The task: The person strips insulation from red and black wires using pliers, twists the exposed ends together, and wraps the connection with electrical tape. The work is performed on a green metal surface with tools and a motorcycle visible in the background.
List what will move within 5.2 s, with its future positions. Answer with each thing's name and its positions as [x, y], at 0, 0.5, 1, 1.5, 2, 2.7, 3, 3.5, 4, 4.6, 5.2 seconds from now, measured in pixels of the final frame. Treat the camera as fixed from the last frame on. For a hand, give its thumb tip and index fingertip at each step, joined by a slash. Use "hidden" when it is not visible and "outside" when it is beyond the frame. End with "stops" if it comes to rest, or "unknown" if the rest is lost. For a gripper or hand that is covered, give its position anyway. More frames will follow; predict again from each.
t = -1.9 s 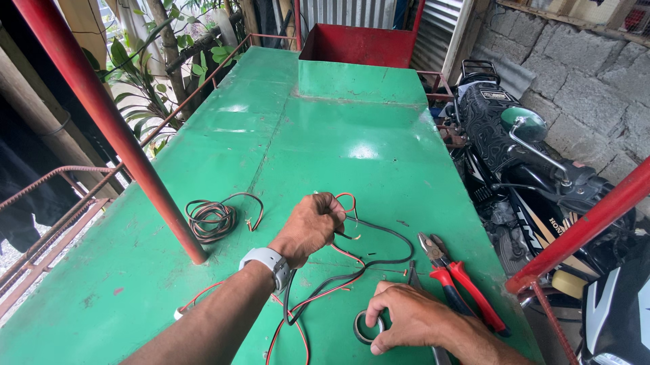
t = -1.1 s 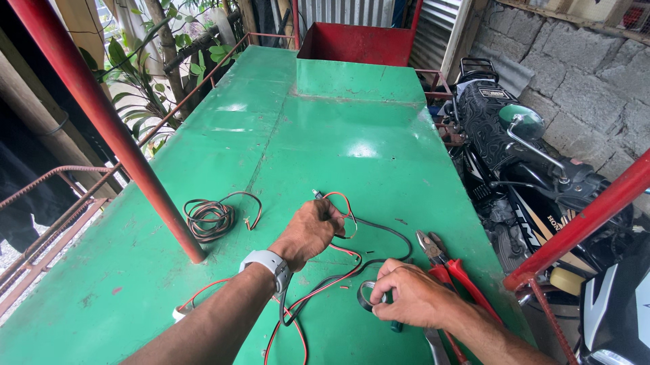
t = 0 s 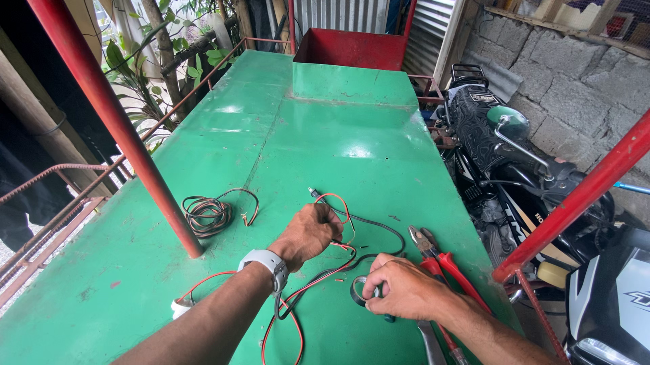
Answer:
roll of black electrical tape: [366, 291] [364, 285] [364, 262] [365, 245] [366, 232] [374, 226] [375, 225] [376, 224] [375, 221] [374, 214] [373, 213]
black cable with red and black wires: [329, 240] [328, 244] [327, 243] [328, 241] [331, 238] [335, 237] [337, 235] [338, 232] [337, 232] [341, 230] [342, 230]
left hand: [331, 230]/[337, 232] [330, 233]/[335, 236] [341, 239]/[340, 234] [346, 231]/[341, 234] [342, 230]/[343, 226] [357, 226]/[354, 225] [358, 224]/[355, 225] [362, 223]/[355, 226] [359, 223]/[356, 223] [364, 220]/[355, 223] [360, 214]/[356, 215]
right hand: [371, 309]/[371, 303] [369, 301]/[370, 296] [373, 264]/[370, 269] [373, 251]/[370, 255] [373, 239]/[377, 247] [371, 243]/[369, 234] [375, 239]/[370, 230] [377, 236]/[372, 229] [380, 232]/[373, 224] [378, 228]/[371, 219] [377, 217]/[372, 215]

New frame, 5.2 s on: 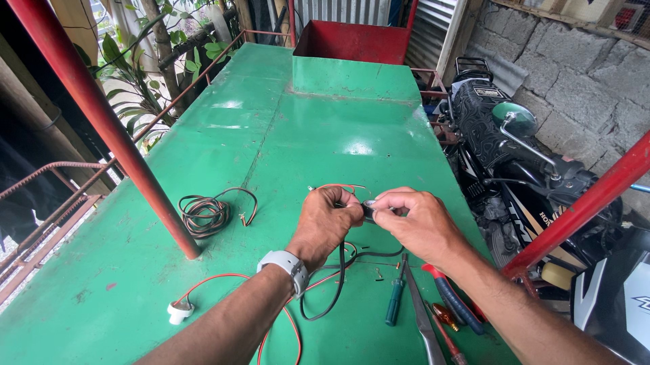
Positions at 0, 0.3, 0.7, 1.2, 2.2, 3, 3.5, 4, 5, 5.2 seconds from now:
roll of black electrical tape: [374, 211] [374, 209] [375, 210] [371, 207] [388, 213] [377, 215] [380, 217] [378, 217] [394, 205] [398, 205]
left hand: [360, 212]/[356, 213] [361, 207]/[360, 207] [363, 208]/[360, 211] [357, 203]/[356, 211] [369, 208]/[369, 205] [360, 206]/[360, 213] [348, 203]/[352, 206] [352, 209]/[355, 212] [363, 220]/[360, 223] [362, 236]/[354, 225]
right hand: [378, 215]/[373, 213] [380, 214]/[376, 211] [380, 219]/[375, 211] [379, 205]/[375, 215] [392, 194]/[382, 216] [367, 219]/[370, 208] [376, 209]/[371, 220] [382, 210]/[370, 219] [379, 222]/[398, 214] [381, 222]/[396, 212]

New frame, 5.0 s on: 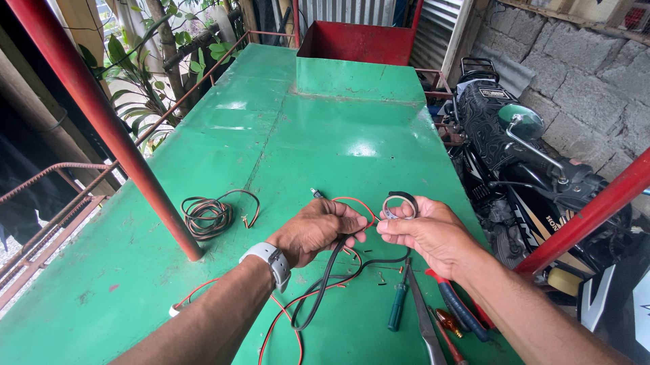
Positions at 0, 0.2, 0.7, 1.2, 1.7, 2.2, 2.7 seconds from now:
roll of black electrical tape: [399, 208] [403, 208] [413, 206] [406, 211] [370, 232] [375, 232] [376, 226]
left hand: [367, 224]/[364, 226] [366, 239]/[359, 228] [348, 234]/[350, 229] [349, 223]/[351, 229] [349, 221]/[348, 224] [345, 221]/[351, 218] [346, 226]/[352, 220]
right hand: [384, 225]/[404, 216] [386, 225]/[401, 214] [394, 221]/[415, 213] [406, 195]/[408, 212] [377, 216]/[365, 231] [379, 219]/[367, 229] [382, 213]/[369, 224]

